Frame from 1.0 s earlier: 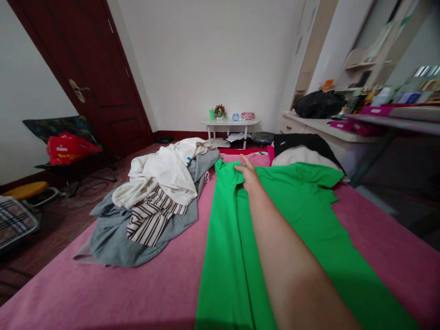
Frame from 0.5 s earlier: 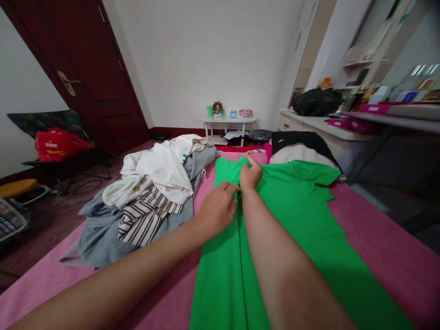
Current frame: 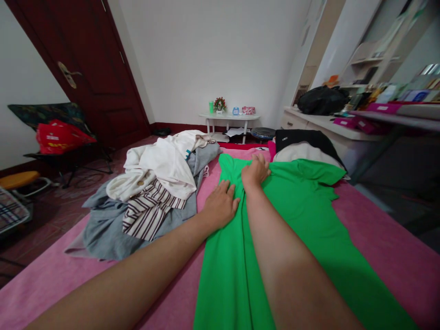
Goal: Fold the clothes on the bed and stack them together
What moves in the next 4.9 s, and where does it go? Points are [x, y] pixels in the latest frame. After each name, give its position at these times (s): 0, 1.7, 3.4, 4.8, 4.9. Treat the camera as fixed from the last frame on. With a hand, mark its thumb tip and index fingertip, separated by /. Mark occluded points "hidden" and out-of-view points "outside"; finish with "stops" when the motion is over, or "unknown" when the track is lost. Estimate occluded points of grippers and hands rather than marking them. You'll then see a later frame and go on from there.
green buttoned shirt: [292, 215] [281, 278] [277, 231] [259, 237] [254, 233]
left hand: [239, 199]/[235, 186] [223, 196]/[234, 191] [241, 204]/[245, 194] [252, 152]/[247, 154] [243, 161]/[238, 160]

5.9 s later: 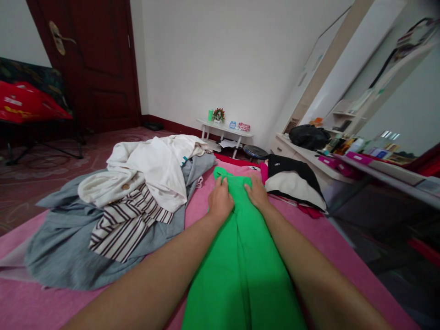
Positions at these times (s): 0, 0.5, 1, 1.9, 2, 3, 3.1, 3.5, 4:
green buttoned shirt: [239, 243] [239, 250] [241, 251] [241, 252] [241, 252] [239, 252] [239, 256] [239, 269] [247, 300]
left hand: [226, 194]/[226, 178] [228, 199]/[231, 193] [229, 198]/[231, 193] [229, 199]/[232, 193] [229, 199]/[232, 193] [231, 196]/[226, 189] [230, 196]/[226, 189] [225, 204]/[222, 188] [250, 276]/[258, 263]
right hand: [247, 180]/[250, 172] [253, 185]/[253, 178] [253, 189]/[254, 179] [253, 187]/[257, 177] [253, 187]/[260, 175] [243, 191]/[248, 184] [244, 192]/[248, 185] [249, 209]/[251, 197] [268, 261]/[260, 237]

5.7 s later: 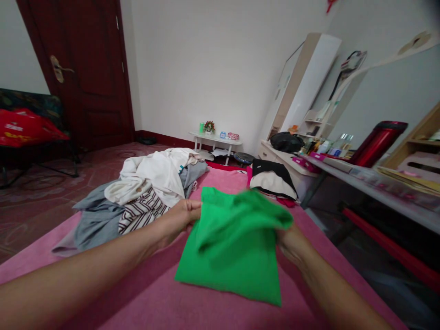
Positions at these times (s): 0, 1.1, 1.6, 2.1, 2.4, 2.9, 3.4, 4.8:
green buttoned shirt: [234, 243] [230, 232] [229, 240] [246, 161] [234, 229] [234, 227] [238, 221] [269, 177]
left hand: [214, 215]/[209, 225] [200, 261]/[204, 259] [212, 205]/[202, 186] [229, 138]/[223, 112] [198, 240]/[211, 251] [207, 229]/[199, 231] [256, 270]/[254, 246] [240, 243]/[249, 231]
right hand: [256, 215]/[249, 212] [254, 261]/[247, 252] [249, 205]/[253, 202] [274, 152]/[277, 147] [278, 254]/[262, 236] [253, 226]/[255, 231] unknown

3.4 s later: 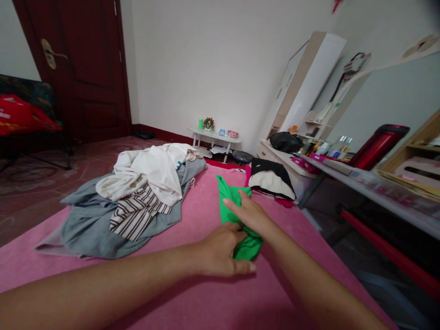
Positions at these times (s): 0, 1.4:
green buttoned shirt: [237, 220] [268, 176]
left hand: [255, 271]/[253, 247] [238, 242]/[247, 231]

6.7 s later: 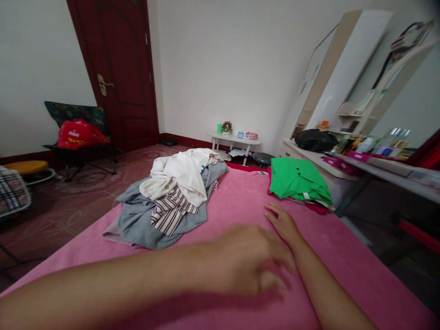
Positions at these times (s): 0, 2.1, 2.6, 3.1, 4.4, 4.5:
white T-shirt: [187, 172] [214, 222] [230, 221] [256, 238] [233, 223] [234, 225]
left hand: [280, 288]/[297, 285] [274, 279]/[275, 244] [226, 198]/[230, 193] [230, 206]/[223, 193] [210, 208]/[210, 191] [205, 208]/[203, 197]

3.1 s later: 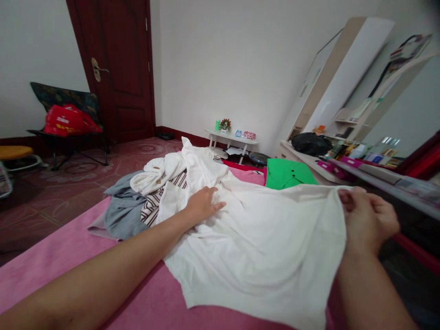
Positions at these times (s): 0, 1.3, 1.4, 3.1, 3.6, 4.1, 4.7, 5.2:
white T-shirt: [247, 238] [226, 222] [226, 223] [168, 232] [283, 206] [257, 213] [230, 195] [231, 193]
left hand: [224, 204]/[218, 191] [203, 206]/[205, 188] [198, 205]/[197, 194] unknown
right hand: [361, 193]/[375, 196] [273, 223]/[281, 214] [274, 222]/[277, 221] [195, 269]/[192, 272] unknown

